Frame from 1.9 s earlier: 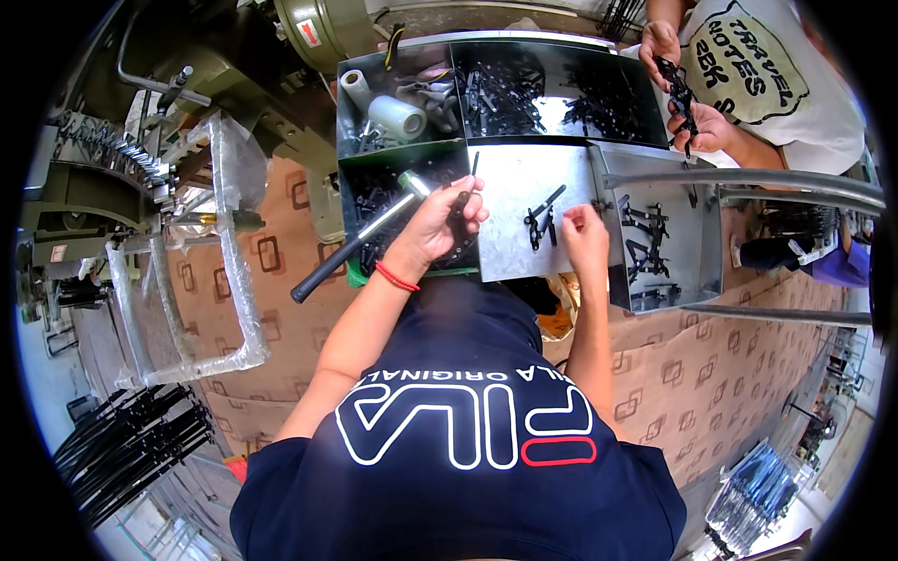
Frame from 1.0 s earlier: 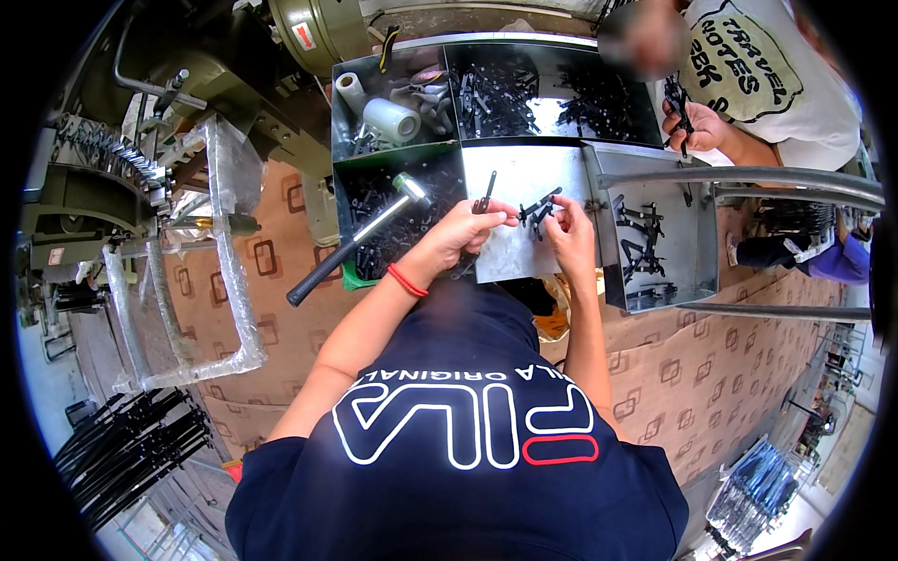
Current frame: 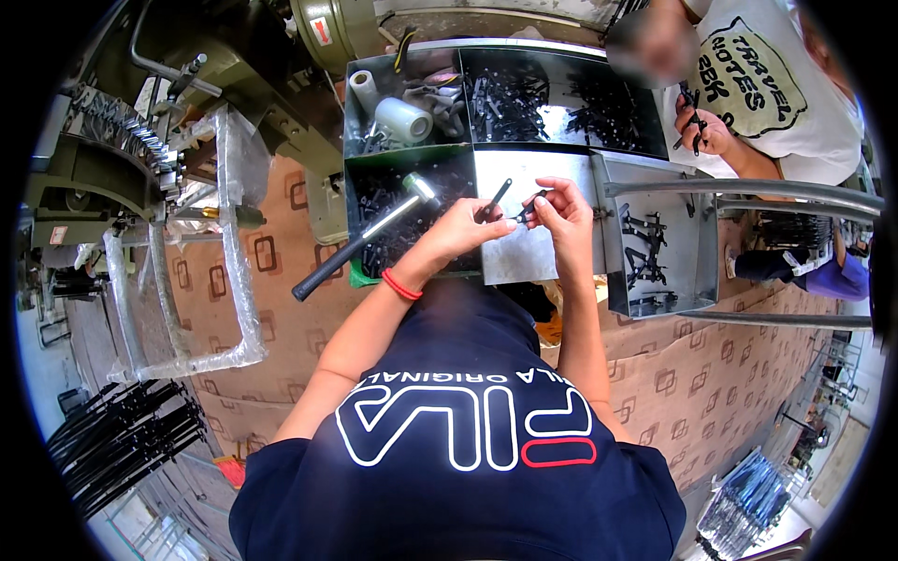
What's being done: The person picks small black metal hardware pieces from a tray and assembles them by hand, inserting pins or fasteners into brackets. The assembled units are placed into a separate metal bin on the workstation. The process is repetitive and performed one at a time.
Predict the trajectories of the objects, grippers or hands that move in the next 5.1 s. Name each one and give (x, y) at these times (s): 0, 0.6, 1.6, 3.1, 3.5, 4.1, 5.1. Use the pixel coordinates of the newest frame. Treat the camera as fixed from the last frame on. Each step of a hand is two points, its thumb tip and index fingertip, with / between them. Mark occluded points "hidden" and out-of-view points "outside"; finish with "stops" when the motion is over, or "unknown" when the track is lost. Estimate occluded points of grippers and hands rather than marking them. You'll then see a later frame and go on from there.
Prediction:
bunch of black metal brackets: (488, 209) (468, 211) (476, 226) (482, 100) hidden hidden hidden
black hinged metal bracket: (529, 206) (547, 210) (514, 217) hidden hidden hidden hidden
left hand: (511, 216)/(503, 229) (478, 191)/(474, 212) (494, 200)/(506, 207) (490, 88)/(490, 91) (475, 90)/(476, 68) (521, 207)/(531, 196) (498, 216)/(509, 211)
right hand: (537, 199)/(534, 186) (567, 189)/(564, 175) (519, 217)/(516, 203) (565, 273)/(559, 260) (533, 272)/(523, 261) (543, 255)/(534, 246) (539, 106)/(539, 106)

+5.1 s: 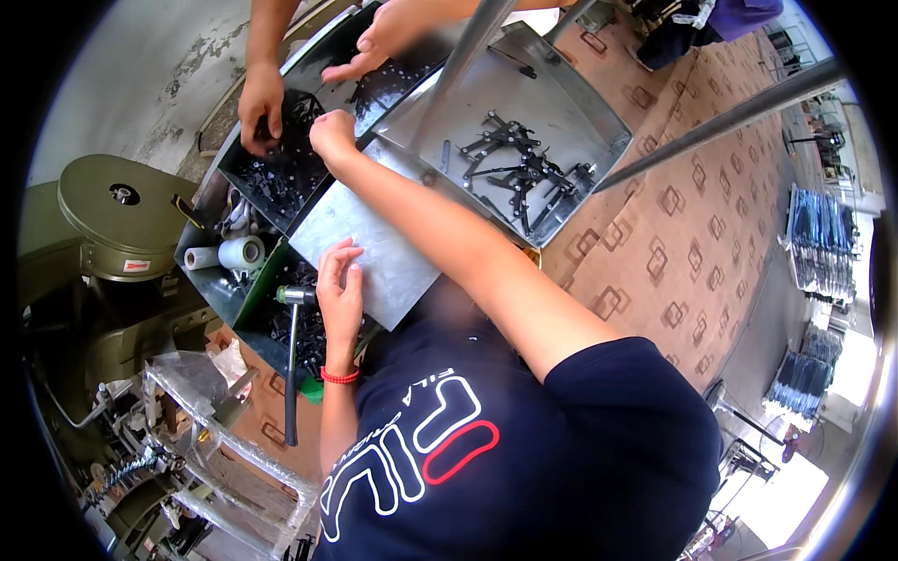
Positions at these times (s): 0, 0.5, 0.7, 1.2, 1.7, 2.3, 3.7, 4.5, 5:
bunch of black metal brackets: hidden hidden hidden hidden hidden (359, 130) (366, 236) stops
left hand: (353, 268)/(358, 255) (358, 274)/(363, 263) (363, 272)/(368, 261) (371, 268)/(374, 256) (369, 260)/(373, 249) (348, 245)/(343, 227) (350, 267)/(342, 240) (352, 262)/(344, 239) (355, 252)/(351, 241)
right hand: (319, 128)/(321, 126) (351, 98)/(372, 71) (368, 86)/(383, 72) (370, 82)/(387, 72) (362, 40)/(373, 32) (351, 144)/(350, 132) outside outside outside

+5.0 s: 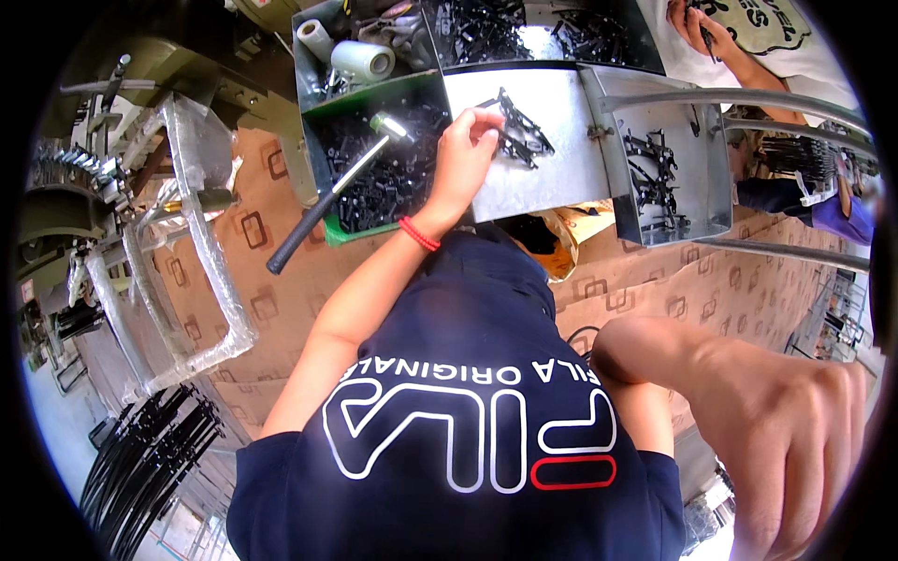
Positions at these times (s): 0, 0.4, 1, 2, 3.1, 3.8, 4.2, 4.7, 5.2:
bunch of black metal brackets: (515, 132) (515, 132) (505, 107) (476, 105) (467, 129) (487, 153) (479, 140) (458, 123) (483, 139)
left hand: (494, 134)/(499, 123) (487, 125)/(492, 119) (478, 71)/(479, 70) (479, 111)/(490, 92) (458, 109)/(475, 125) (502, 139)/(510, 139) (483, 134)/(497, 125) (466, 121)/(472, 119) (510, 136)/(513, 134)
right hand: (797, 516)/(777, 507) (571, 137)/(557, 133) (549, 123)/(563, 87) (552, 127)/(544, 116) (503, 152)/(501, 143) (548, 129)/(530, 124) (544, 147)/(535, 137) (523, 164)/(528, 152) (530, 154)/(531, 154)

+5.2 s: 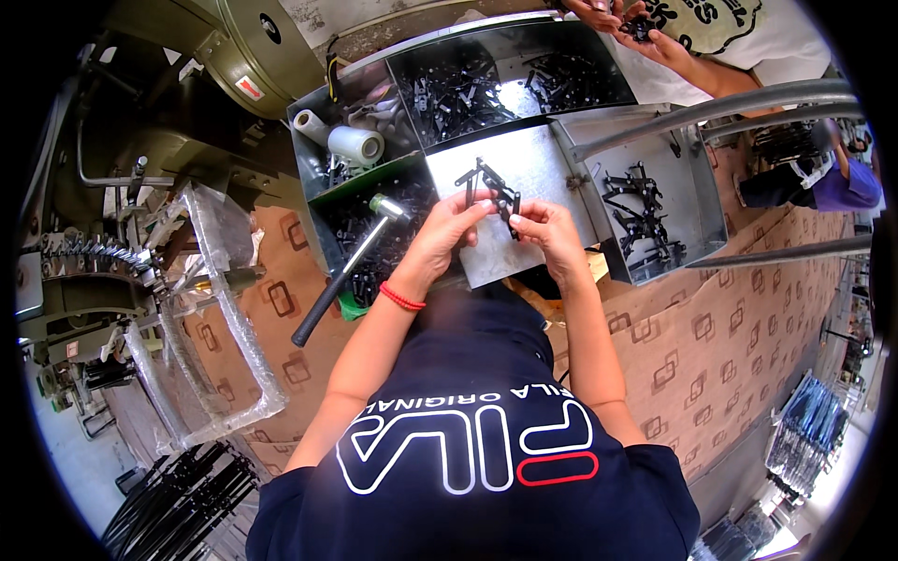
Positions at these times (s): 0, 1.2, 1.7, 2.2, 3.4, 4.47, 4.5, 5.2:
bunch of black metal brackets: (467, 210) (461, 199) (438, 194) (431, 194) (453, 204) (452, 211) stops
black hinged metal bracket: (507, 213) (491, 218) (470, 209) (464, 210) (514, 195) (500, 216) (500, 216) hidden
left hand: (490, 205)/(494, 201) (482, 209)/(482, 208) (463, 199)/(461, 198) (457, 199)/(456, 197) (475, 215)/(481, 208) (470, 205)/(485, 210) (471, 206)/(487, 211) (469, 214)/(469, 226)
right hand: (511, 217)/(513, 217) (501, 197)/(486, 198) (474, 216)/(470, 203) (490, 209)/(492, 191) (525, 188)/(506, 183) (520, 183)/(490, 188) (519, 184)/(490, 188) (519, 191)/(522, 185)

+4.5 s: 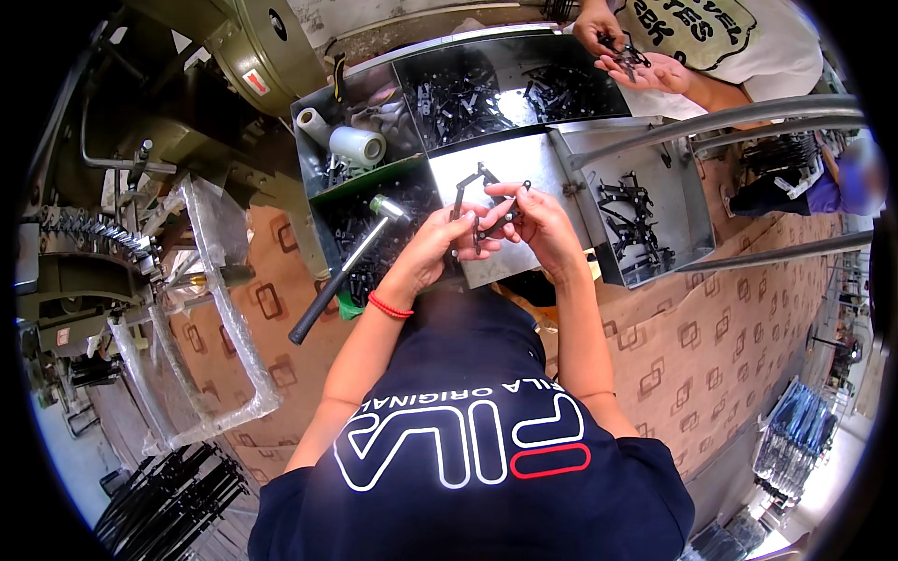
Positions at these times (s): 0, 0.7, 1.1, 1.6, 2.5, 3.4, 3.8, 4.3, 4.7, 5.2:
bunch of black metal brackets: (456, 213) (454, 217) (435, 206) (420, 202) (427, 216) (441, 222) (431, 214) (446, 213) (437, 207) (406, 193)
black hinged metal bracket: (470, 178) (470, 178) (478, 172) (445, 216) hidden hidden hidden hidden hidden hidden
black hinged metal bracket: (491, 181) (491, 181) (491, 181) (491, 181) (492, 208) (486, 208) (468, 229) (467, 218) (462, 214) (453, 213)
left hand: (473, 208)/(487, 214) (470, 216)/(469, 228) (458, 204)/(462, 196) (423, 183)/(450, 192) (449, 207)/(454, 205) (465, 225)/(473, 221) (458, 215)/(460, 212) (467, 218)/(464, 209) (459, 214)/(458, 211) (429, 192)/(430, 183)
right hand: (521, 188)/(492, 191) (517, 196)/(520, 191) (509, 195)/(511, 193) (471, 240)/(469, 233) (502, 211)/(501, 208) (518, 199)/(505, 189) (490, 221)/(478, 226) (468, 223)/(472, 208) (475, 220)/(475, 202) (475, 229)/(463, 210)

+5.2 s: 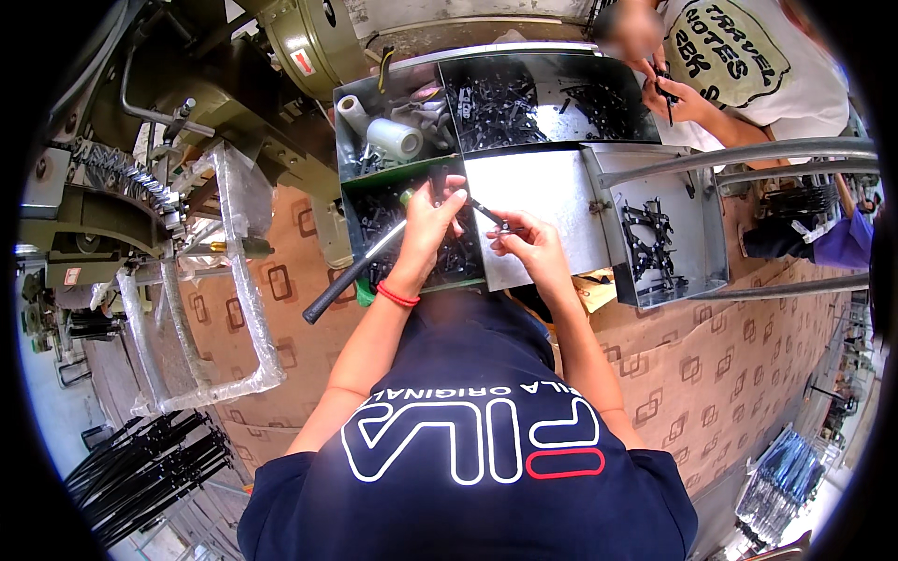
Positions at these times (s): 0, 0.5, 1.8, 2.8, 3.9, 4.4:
left hand: (462, 192)/(463, 183) (462, 181)/(470, 186) (514, 201)/(509, 166) (527, 219)/(537, 206) (527, 211)/(536, 203) (527, 207)/(532, 187)
right hand: (502, 233)/(492, 214) (495, 224)/(476, 217) (544, 141)/(541, 128) (580, 104)/(580, 94) (622, 83)/(618, 83) (596, 71)/(590, 66)

